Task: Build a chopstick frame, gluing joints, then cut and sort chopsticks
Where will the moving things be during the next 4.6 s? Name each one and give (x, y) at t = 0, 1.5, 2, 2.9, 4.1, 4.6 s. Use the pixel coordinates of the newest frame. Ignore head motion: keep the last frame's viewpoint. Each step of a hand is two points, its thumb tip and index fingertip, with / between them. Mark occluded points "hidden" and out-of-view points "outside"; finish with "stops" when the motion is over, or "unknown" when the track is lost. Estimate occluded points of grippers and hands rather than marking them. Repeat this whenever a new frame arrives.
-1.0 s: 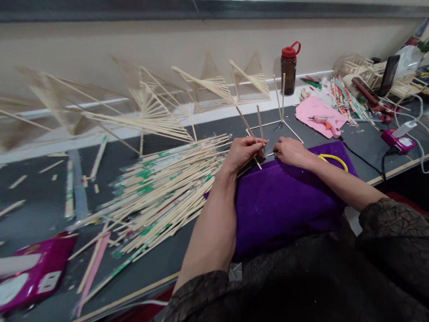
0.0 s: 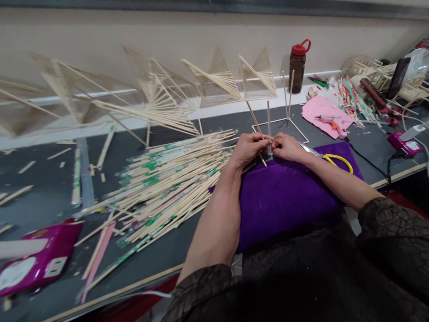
single wooden chopstick: (257, 124) (263, 128) (267, 133) (263, 178) stops
left hand: (272, 143)/(273, 143) (269, 155)/(269, 154) (268, 156)/(271, 157) (264, 155)/(266, 153) (253, 150)/(249, 154) (252, 161)/(254, 164)
right hand: (273, 151)/(271, 151) (268, 135)/(267, 143) (271, 136)/(271, 144) (269, 135)/(274, 145) stops

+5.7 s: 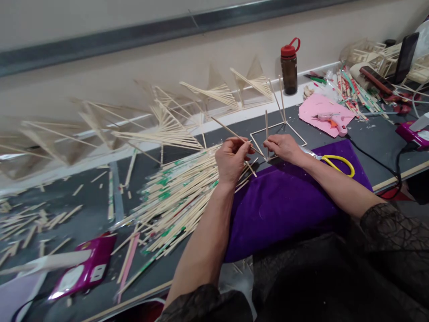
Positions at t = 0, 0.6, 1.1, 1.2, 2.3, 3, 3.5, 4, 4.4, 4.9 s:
single wooden chopstick: (233, 134) (246, 134) (250, 132) (251, 133) (254, 133) stops
left hand: (250, 143)/(247, 142) (256, 143)/(254, 143) (260, 142)/(261, 145) (261, 143)/(262, 146) (265, 144)/(269, 141) (266, 143)/(269, 144) stops
right hand: (263, 143)/(268, 152) (263, 142)/(266, 151) (264, 140)/(267, 150) (264, 140)/(267, 150) (267, 149)/(267, 150) (270, 158)/(272, 152) (269, 155)/(268, 151) unknown

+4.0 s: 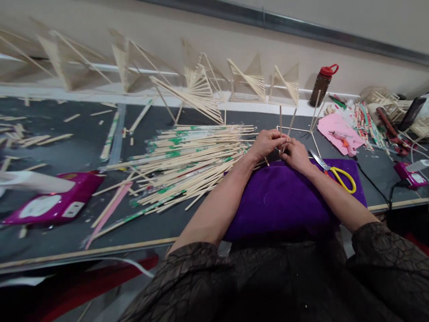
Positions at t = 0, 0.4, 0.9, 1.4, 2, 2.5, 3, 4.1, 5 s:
red and yellow scissors: (334, 172) (334, 172) (334, 172) (334, 172) (334, 180) (347, 179) (355, 176) stops
left hand: (288, 140)/(288, 143) (287, 140)/(288, 144) (286, 141)/(287, 144) (286, 141)/(285, 144) (285, 146)/(285, 147) (284, 151)/(283, 151) (282, 154)/(280, 155) (282, 154)/(283, 153) (279, 156)/(278, 157)

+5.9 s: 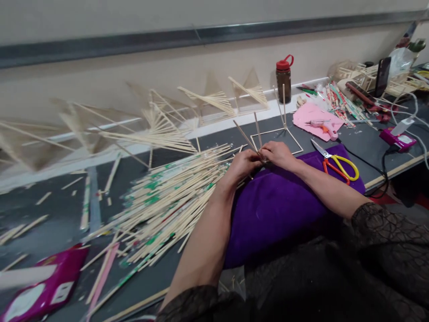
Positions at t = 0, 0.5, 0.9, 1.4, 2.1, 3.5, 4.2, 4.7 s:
left hand: (262, 164)/(264, 164) (253, 154)/(255, 151) (252, 168)/(251, 173) (249, 159)/(251, 159) (274, 174)/(275, 177) (164, 216)/(190, 217) (231, 195)/(241, 197) (262, 201)/(265, 201)
right hand: (262, 150)/(260, 156) (272, 151)/(270, 149) (265, 154)/(269, 155) (254, 161)/(262, 168) (260, 147)/(270, 155) (246, 183)/(241, 169) (312, 97)/(314, 103) (329, 102)/(332, 107)

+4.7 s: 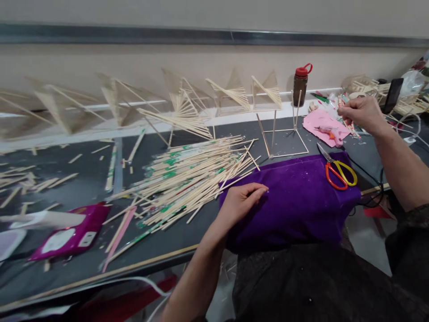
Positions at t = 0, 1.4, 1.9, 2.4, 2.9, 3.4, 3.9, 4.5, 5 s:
left hand: (266, 190)/(268, 192) (278, 178)/(280, 177) (259, 167)/(262, 167) (203, 143)/(203, 141) (227, 154)/(229, 150) (237, 157)/(242, 153) (238, 155)/(240, 154) (218, 145)/(224, 146) (229, 152)/(224, 151)
right hand: (338, 112)/(340, 117) (248, 189)/(244, 178) (299, 149)/(297, 148) (259, 171)/(261, 173) (236, 141)/(232, 143) (237, 152)/(234, 153) (236, 149)/(241, 153) (248, 136)/(248, 140) (257, 149)/(259, 151)

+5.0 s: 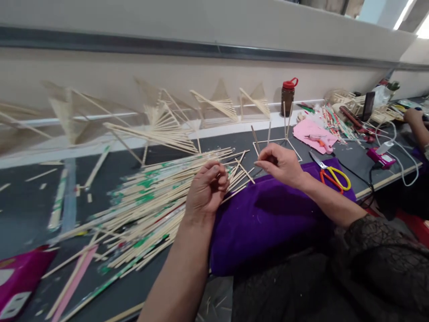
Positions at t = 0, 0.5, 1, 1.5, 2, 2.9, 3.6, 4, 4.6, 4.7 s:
small bunch of wooden chopsticks: hidden hidden hidden hidden (215, 175) (192, 162) (188, 166) (175, 157) stops
left hand: (224, 167)/(217, 166) (228, 169)/(223, 169) (211, 159)/(209, 177) (157, 157)/(185, 188) (221, 178)/(235, 204) (216, 160)/(224, 180) (197, 162)/(201, 162) (198, 161)/(199, 169) (196, 159)/(198, 164) (194, 159)/(197, 163)
right hand: (255, 162)/(256, 164) (307, 126)/(301, 123) (297, 143)/(296, 146) (236, 176)/(239, 178) (203, 186)/(209, 186) (211, 161)/(223, 167) (210, 168)/(222, 177) (219, 163)/(214, 164) (218, 169)/(223, 174) (220, 169)/(224, 172)

